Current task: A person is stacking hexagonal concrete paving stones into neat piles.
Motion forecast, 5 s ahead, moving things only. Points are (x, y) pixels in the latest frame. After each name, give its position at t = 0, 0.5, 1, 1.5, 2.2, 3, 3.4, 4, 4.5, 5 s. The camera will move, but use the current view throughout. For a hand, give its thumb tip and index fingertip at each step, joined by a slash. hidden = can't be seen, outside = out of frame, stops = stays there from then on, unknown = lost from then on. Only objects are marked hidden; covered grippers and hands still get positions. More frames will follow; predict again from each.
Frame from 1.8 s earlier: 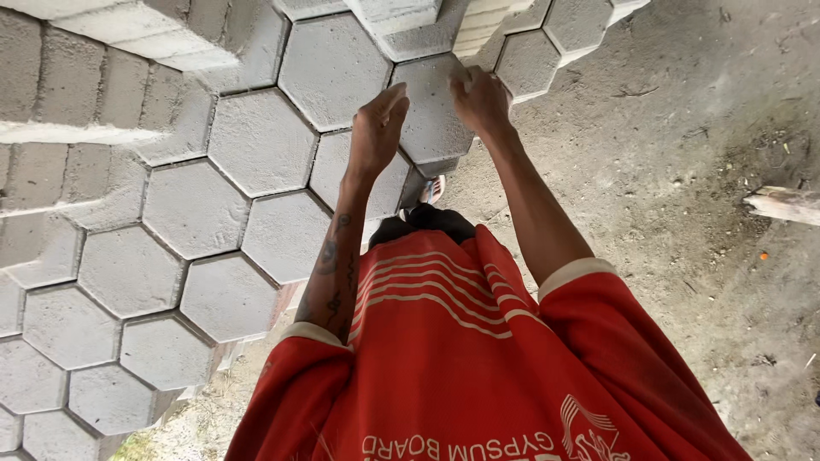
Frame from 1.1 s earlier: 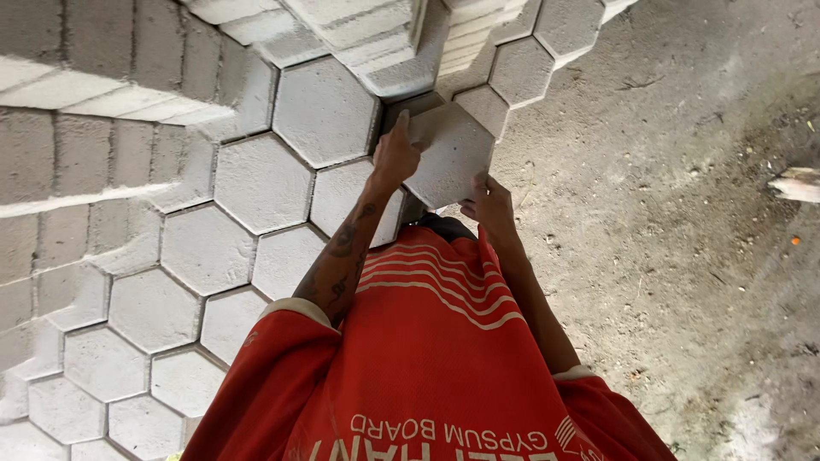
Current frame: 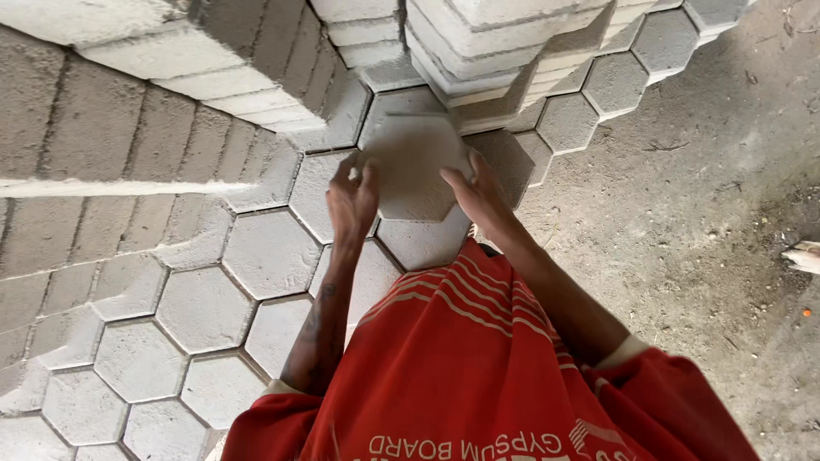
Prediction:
hexagonal concrete paver: (413, 166) (379, 139) (374, 86) (385, 95) (420, 125) stops
hexagonal concrete paver: (504, 165) (504, 165) (504, 165) (504, 165) (504, 165) (504, 165) (489, 176) (505, 189) (515, 191) (520, 190)
left hand: (373, 163)/(364, 151) (350, 140)/(336, 130) (351, 131)/(331, 112) (359, 145)/(331, 128) (514, 230)/(513, 208) (509, 225)/(500, 226) (492, 246)/(492, 248) (496, 226)/(491, 229) (524, 218)/(519, 228) (531, 217)/(493, 226)
right hand: (440, 166)/(459, 146) (416, 136)/(443, 125) (417, 128)/(430, 132) (426, 134)/(426, 141) (586, 226)/(575, 212) (532, 166)/(533, 152) (505, 144)/(511, 148) (536, 177)/(543, 157) (529, 160)/(519, 150) (540, 165)/(534, 150)

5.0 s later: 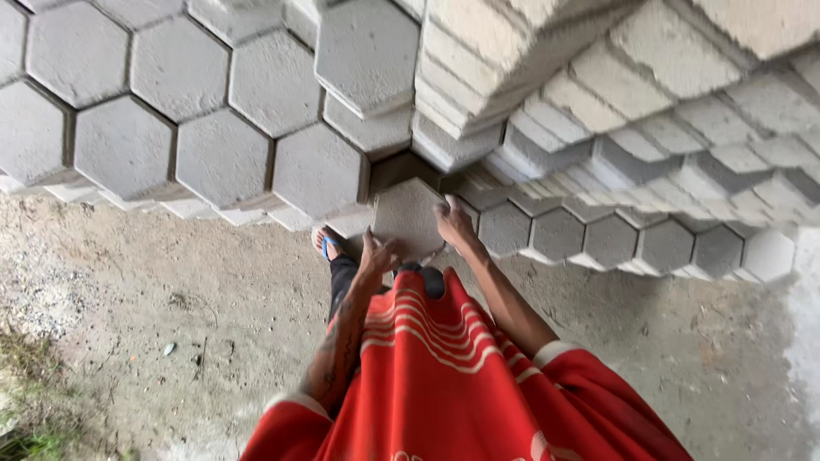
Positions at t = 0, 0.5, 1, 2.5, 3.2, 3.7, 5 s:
hexagonal concrete paver: (410, 219) (429, 243) (372, 171) (367, 31) (359, 46) stops
hexagonal concrete paver: (400, 169) (400, 169) (400, 169) (400, 169) (400, 169) (400, 169) (414, 208)
left hand: (398, 245)/(371, 230) (415, 248)/(389, 222) (332, 173)/(314, 134) (311, 57)/outside (367, 185)/(384, 175) (415, 233)/(402, 242) (400, 242)/(397, 253)
right hand: (436, 211)/(446, 203) (451, 247)/(477, 241) (369, 187)/(419, 181) (371, 50)/(372, 74) (420, 218)/(431, 210) (458, 256)/(457, 248) (432, 216)/(449, 201)

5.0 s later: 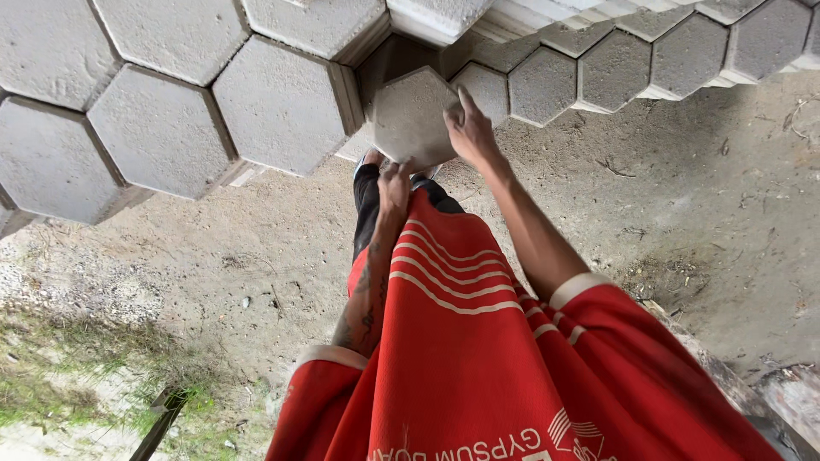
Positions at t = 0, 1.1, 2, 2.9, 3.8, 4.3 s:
hexagonal concrete paver: (416, 118) (429, 158) outside outside outside outside
left hand: (413, 158)/(414, 170) (393, 196)/(357, 154) (138, 62)/outside outside outside outside
right hand: (444, 115)/(461, 83) (463, 197)/(497, 141) outside outside outside outside

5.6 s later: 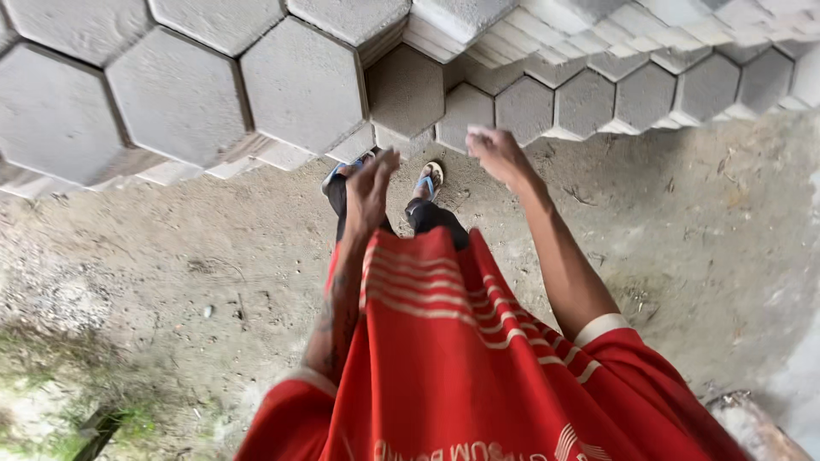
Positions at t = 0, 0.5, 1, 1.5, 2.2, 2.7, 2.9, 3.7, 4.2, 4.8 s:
hexagonal concrete paver: (405, 90) (405, 90) (405, 90) (405, 90) (407, 104) (415, 113) (414, 116) (430, 172) outside outside
left hand: (390, 160)/(395, 144) (396, 171)/(395, 165) (364, 167)/(366, 164) (360, 178)/(363, 175) (387, 129)/(384, 128) (412, 147)/(408, 153) (401, 145)/(375, 140) (395, 194)/(372, 171) outside outside
right hand: (470, 138)/(468, 131) (442, 95)/(451, 86) (397, 122)/(405, 87) (406, 167)/(394, 151) (427, 127)/(438, 132) (431, 97)/(439, 89) (426, 101)/(439, 97) (464, 171)/(477, 151) outside outside

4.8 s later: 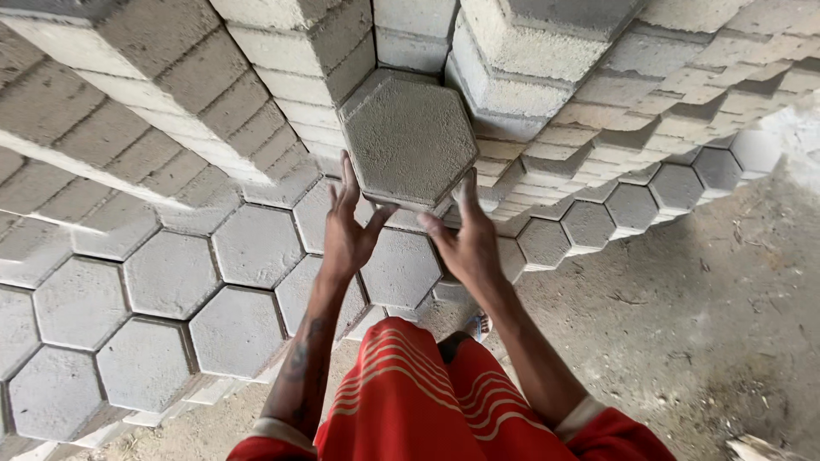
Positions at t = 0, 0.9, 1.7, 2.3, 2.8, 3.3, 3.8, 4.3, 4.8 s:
hexagonal concrete paver: (407, 138) (395, 87) (426, 142) stops
hexagonal concrete paver: (444, 254) (444, 254) (444, 254) (444, 254) (444, 254) (445, 257) (457, 280) stops
left hand: (398, 213)/(347, 159) (387, 166)/(339, 117) (416, 269)/(416, 257) (487, 293)/(483, 286) (473, 327)/(469, 322) (448, 291)/(443, 290) (451, 303)/(453, 315) (468, 304)/(471, 307) (453, 300)/(435, 300)
right hand: (428, 208)/(471, 173) (415, 169)/(447, 135) (508, 276)/(506, 264) (560, 303)/(554, 292) (501, 277)/(502, 271) (465, 251)/(468, 257) (483, 276)/(491, 270) (474, 264)/(475, 255) (472, 263)/(475, 254)

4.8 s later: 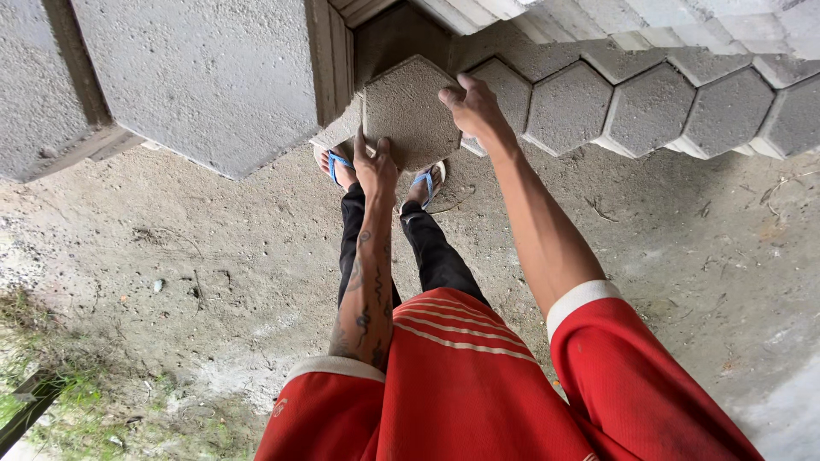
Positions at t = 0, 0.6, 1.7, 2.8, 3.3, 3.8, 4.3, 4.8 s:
left hand: (383, 142)/(356, 127) (385, 135)/(362, 111) unknown
right hand: (442, 92)/(459, 75) (450, 103)/(468, 95) unknown

